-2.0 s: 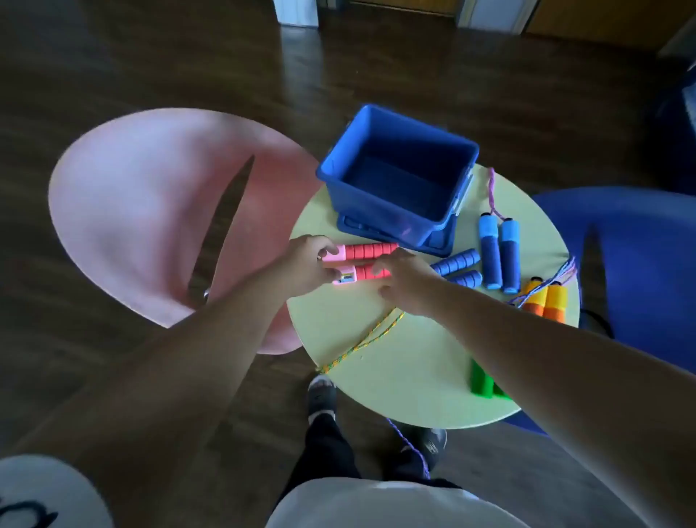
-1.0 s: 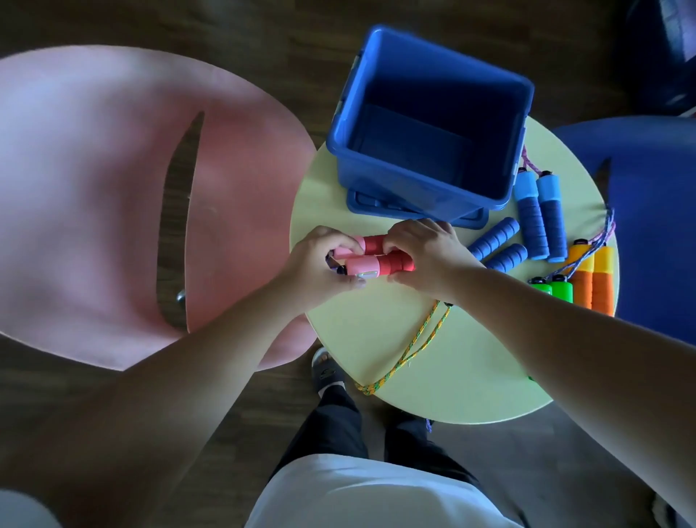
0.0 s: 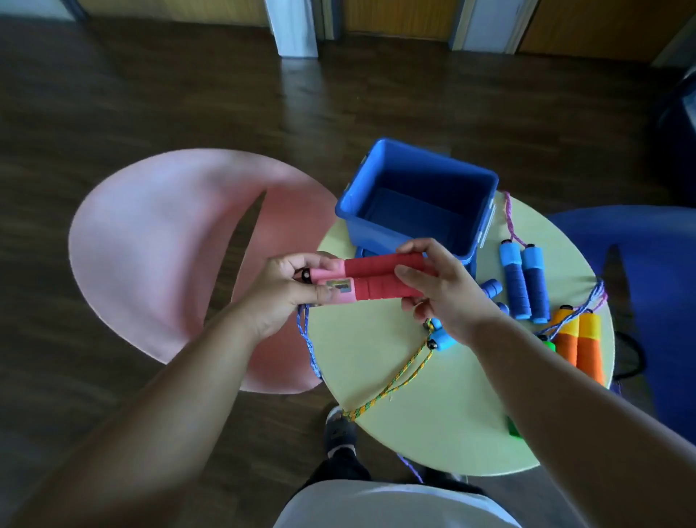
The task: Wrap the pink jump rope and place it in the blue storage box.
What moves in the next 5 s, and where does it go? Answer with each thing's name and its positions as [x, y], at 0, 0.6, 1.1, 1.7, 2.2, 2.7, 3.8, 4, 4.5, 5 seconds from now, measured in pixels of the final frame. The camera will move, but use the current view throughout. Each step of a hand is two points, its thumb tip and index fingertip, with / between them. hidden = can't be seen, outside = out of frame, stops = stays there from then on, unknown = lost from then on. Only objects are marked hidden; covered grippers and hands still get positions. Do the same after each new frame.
pink and red jump rope with blue cord: [368, 278] [461, 260] [386, 194] [175, 199] [141, 225] [147, 244] [240, 243] [266, 244] [296, 252] [319, 201]
left hand: [340, 303]/[339, 272] [403, 280]/[410, 235] [303, 208]/[297, 153] [179, 262]/[200, 261] [174, 268]/[177, 260] [189, 277]/[195, 295] [196, 207]/[199, 201] [220, 206]/[223, 203] [246, 213]/[246, 209] [359, 307]/[362, 284]
right hand: [399, 267]/[400, 257] [518, 234]/[507, 242] [453, 183]/[448, 188] [239, 186]/[223, 189] [207, 209]/[190, 212] [220, 220]/[209, 226] [291, 255]/[294, 232] [327, 279]/[326, 236] [350, 253]/[367, 237] [364, 216]/[389, 204]

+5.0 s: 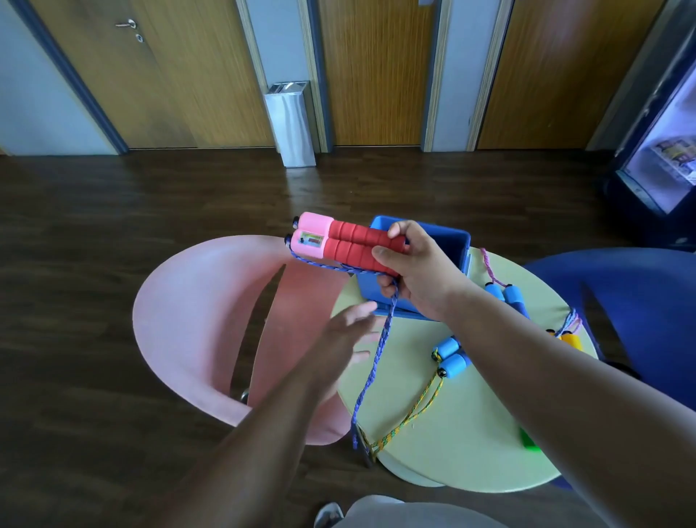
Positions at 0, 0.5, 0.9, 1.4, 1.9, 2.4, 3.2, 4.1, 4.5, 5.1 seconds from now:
pink and red jump rope with blue cord: [348, 245] [361, 274] [349, 286] [377, 275] [444, 272] [446, 227] [466, 260] [470, 249] [460, 257] [479, 261]
left hand: [380, 315]/[379, 307] [352, 305]/[364, 298] [372, 244]/[376, 241] [413, 232]/[411, 236] [403, 207]/[416, 205] [413, 268]/[410, 268] [490, 226]/[469, 250] [521, 222]/[490, 221] [473, 207]/[486, 205] [432, 206]/[441, 201]
right hand: [377, 253]/[392, 243] [388, 279]/[397, 265] [368, 293]/[390, 276] [412, 268]/[406, 260] [479, 266]/[477, 261] [507, 238]/[512, 219] [485, 247]/[483, 240] [505, 246]/[515, 233] [498, 255]/[494, 252] [533, 257]/[529, 256]

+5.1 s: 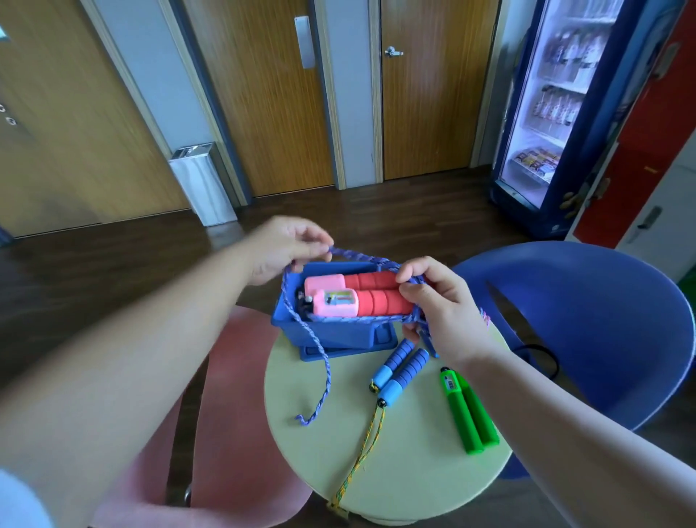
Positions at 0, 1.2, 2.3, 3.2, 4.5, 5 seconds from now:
pink and red jump rope with blue cord: [368, 296] [363, 278] [375, 259] [357, 296] [365, 285] [363, 267]
left hand: [322, 253]/[327, 248] [393, 214]/[378, 238] [397, 299]/[378, 318] [382, 239]/[370, 244] [354, 271]/[350, 301] [340, 264]/[343, 274]
right hand: [403, 285]/[398, 285] [382, 280]/[392, 263] [395, 259]/[398, 253] [376, 292]/[378, 282] [352, 311]/[365, 285] [370, 288]/[375, 264]

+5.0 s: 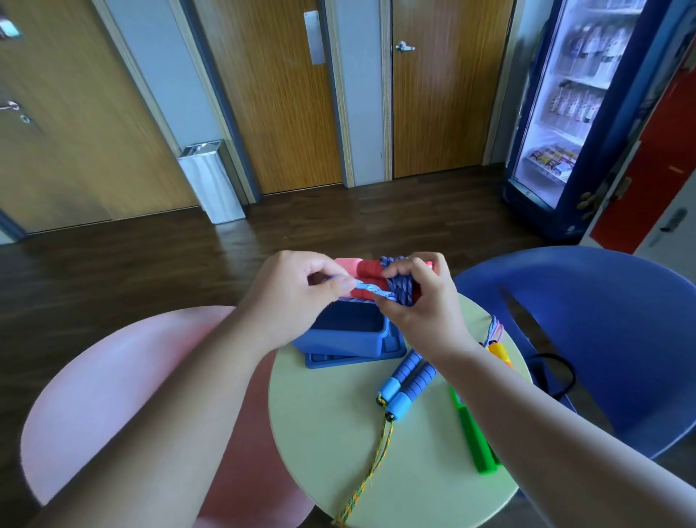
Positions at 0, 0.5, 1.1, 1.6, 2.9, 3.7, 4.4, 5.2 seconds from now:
pink and red jump rope with blue cord: [372, 280] [352, 302] [332, 291] [335, 282] [342, 318] [358, 325] [359, 329] [343, 345]
left hand: [347, 278]/[350, 289] [304, 292]/[305, 293] [278, 304]/[282, 303] [338, 320]/[340, 335] [307, 280]/[300, 308] [318, 290]/[327, 305] [320, 297]/[323, 309] [300, 314]/[318, 323]
right hand: [379, 301]/[384, 276] [357, 318]/[369, 293] [345, 294]/[358, 286] [348, 282]/[361, 275] [383, 281]/[381, 294] [393, 301]/[392, 301] [419, 282]/[399, 281] [330, 350]/[332, 327]

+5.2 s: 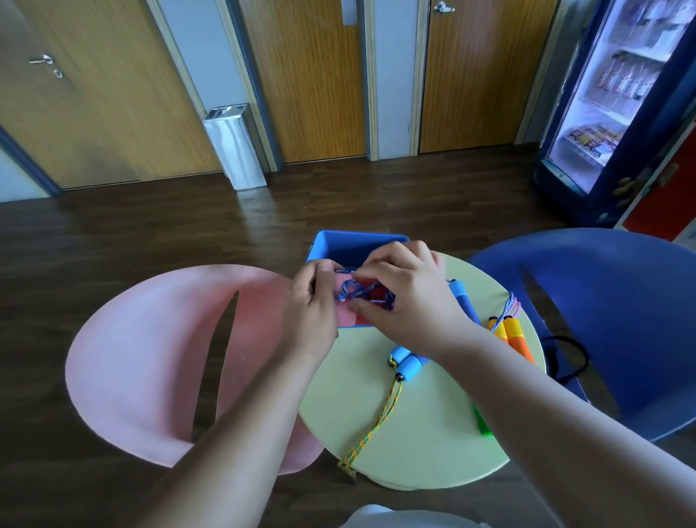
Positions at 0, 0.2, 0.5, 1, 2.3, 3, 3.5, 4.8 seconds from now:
pink and red jump rope with blue cord: [364, 296] [360, 303] [365, 305] [379, 285] [387, 282] [402, 309] [418, 308] [351, 261]
left hand: [324, 264]/[342, 275] [320, 267]/[340, 280] [337, 263]/[339, 277] [336, 244]/[341, 264] [348, 263]/[352, 269] [381, 279]/[378, 286] [394, 273]/[393, 297] [305, 276]/[307, 278]
right hand: [352, 298]/[355, 278] [349, 300]/[351, 288] [369, 288]/[372, 285] [430, 273]/[432, 274] [442, 271]/[434, 256] [437, 266]/[431, 277] [457, 271]/[449, 281] [352, 273]/[352, 257]

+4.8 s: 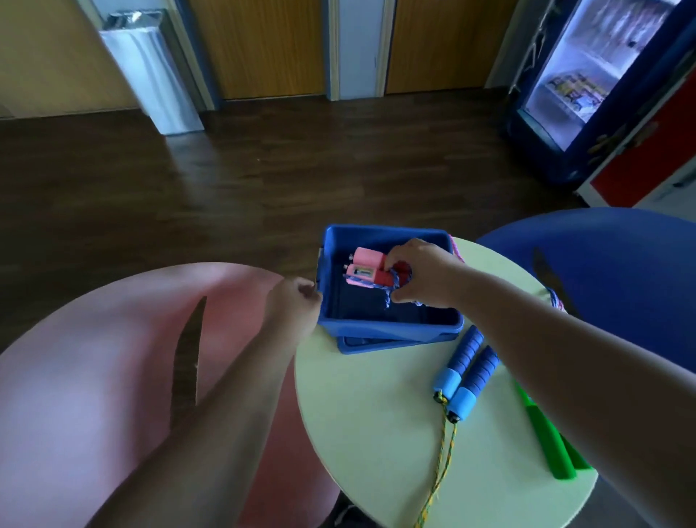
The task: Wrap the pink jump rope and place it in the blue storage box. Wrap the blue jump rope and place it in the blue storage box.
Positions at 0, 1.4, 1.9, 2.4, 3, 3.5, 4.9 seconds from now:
pink and red jump rope with blue cord: [386, 274] [354, 302] [355, 301] [358, 299] [358, 299] [358, 299] hidden
blue jump rope with yellow cord: [469, 368] [469, 368] [469, 368] [469, 368] [473, 371] [490, 371] [599, 401]
left hand: [319, 296]/[323, 299] [332, 307]/[325, 299] [330, 308]/[322, 303] [355, 373]/[358, 374] [459, 390]/[465, 384] [478, 409]/[488, 399] [630, 520]/[547, 390]
right hand: [395, 298]/[389, 272] [353, 320]/[343, 292] [365, 314]/[356, 288] [492, 318]/[494, 314] [478, 383]/[477, 360] [495, 386]/[503, 358] [669, 375]/[663, 369]

